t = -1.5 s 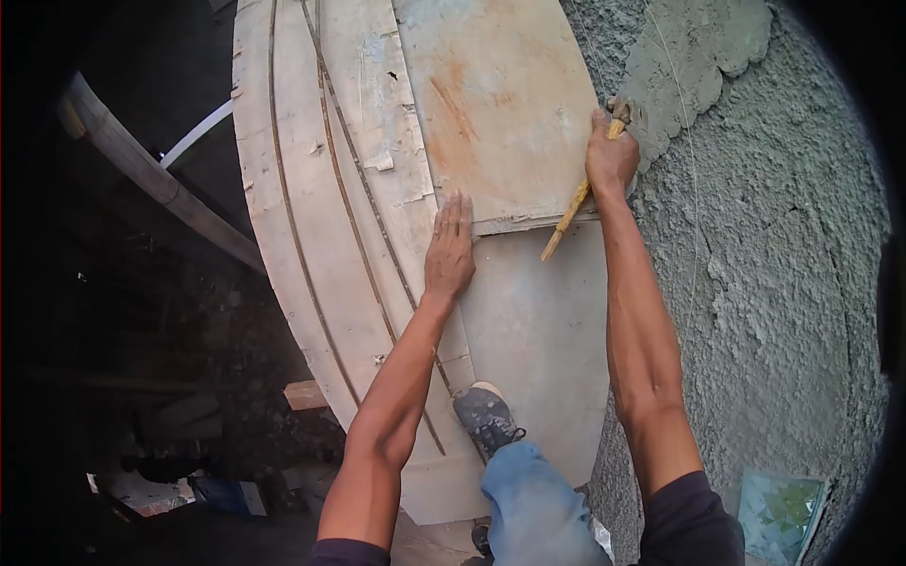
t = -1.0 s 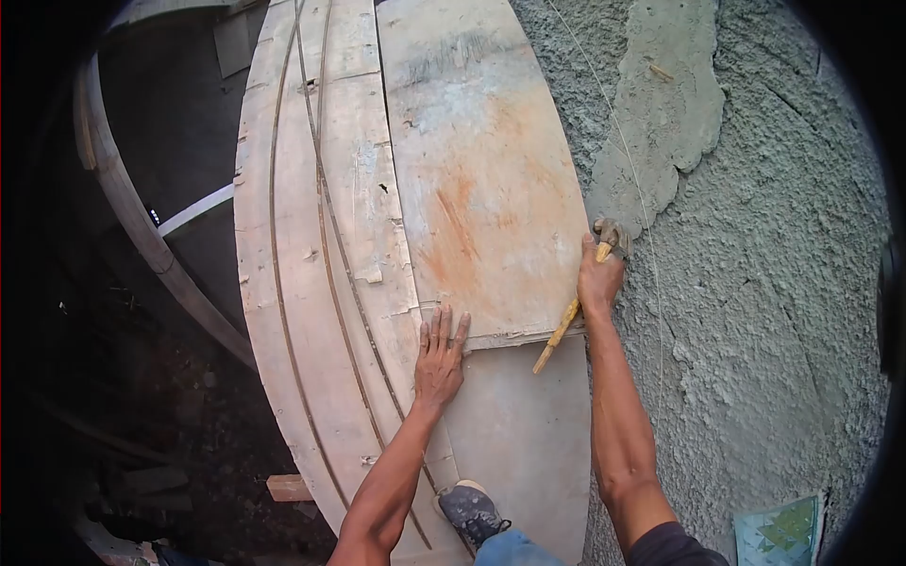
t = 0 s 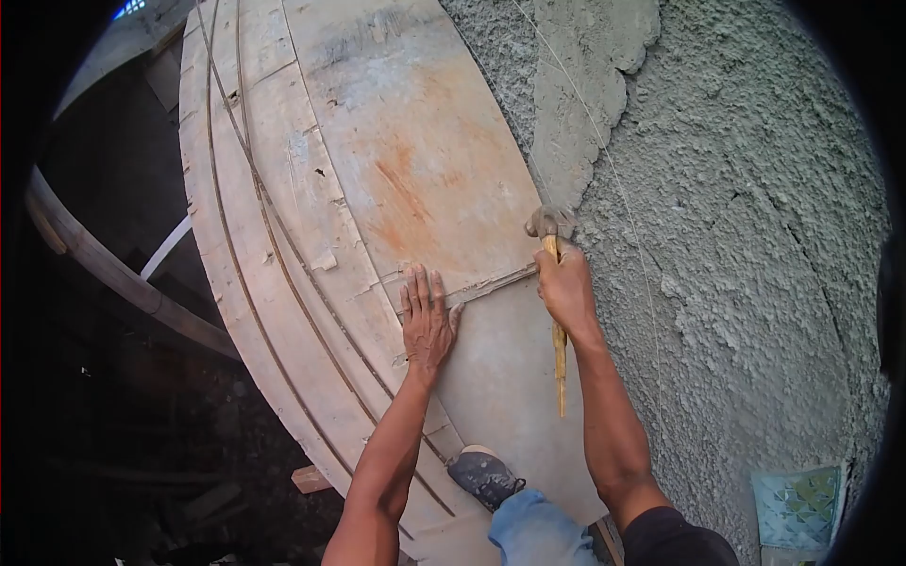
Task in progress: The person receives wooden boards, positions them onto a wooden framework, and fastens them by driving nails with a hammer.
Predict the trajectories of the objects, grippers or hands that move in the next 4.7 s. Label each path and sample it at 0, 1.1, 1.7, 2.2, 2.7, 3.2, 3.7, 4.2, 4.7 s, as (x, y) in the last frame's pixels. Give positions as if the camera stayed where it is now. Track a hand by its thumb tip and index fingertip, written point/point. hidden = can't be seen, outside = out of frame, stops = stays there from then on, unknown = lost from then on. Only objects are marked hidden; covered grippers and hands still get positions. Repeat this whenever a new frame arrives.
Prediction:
claw hammer with yellow handle: (555, 290) (543, 356) (541, 299) (533, 297) (550, 286) (550, 293) (570, 375) (571, 369) (572, 355)
rust-stained plywood board: (411, 130) (424, 154) (419, 172) (419, 151) stops
left hand: (462, 302)/(434, 269) (474, 285)/(434, 252) (472, 284)/(438, 254) unknown
right hand: (536, 257)/(541, 261) (554, 313)/(543, 335) (531, 262)/(529, 274) (536, 252)/(530, 279) (533, 249)/(538, 264) (536, 257)/(542, 275) (564, 344)/(564, 355) (558, 357)/(568, 364) (557, 360)/(566, 356)

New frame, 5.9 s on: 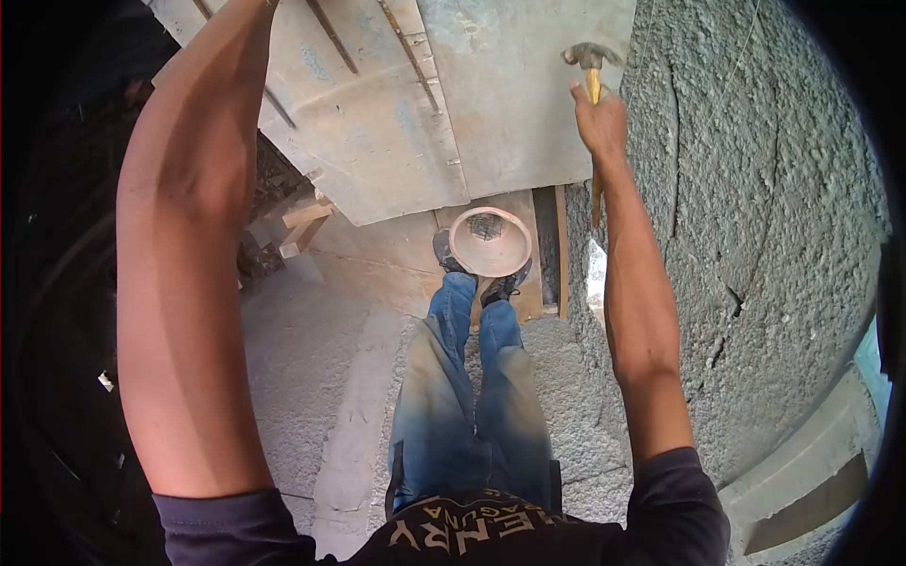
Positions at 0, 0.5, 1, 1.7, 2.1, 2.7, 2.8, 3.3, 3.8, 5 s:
claw hammer with yellow handle: hidden (555, 345) (562, 380) (595, 371) hidden hidden hidden hidden (857, 403) hidden
pink bucket of nails: (490, 242) (490, 242) (505, 240) (378, 327) (313, 385) (257, 259) (219, 184) hidden (238, 125) hidden

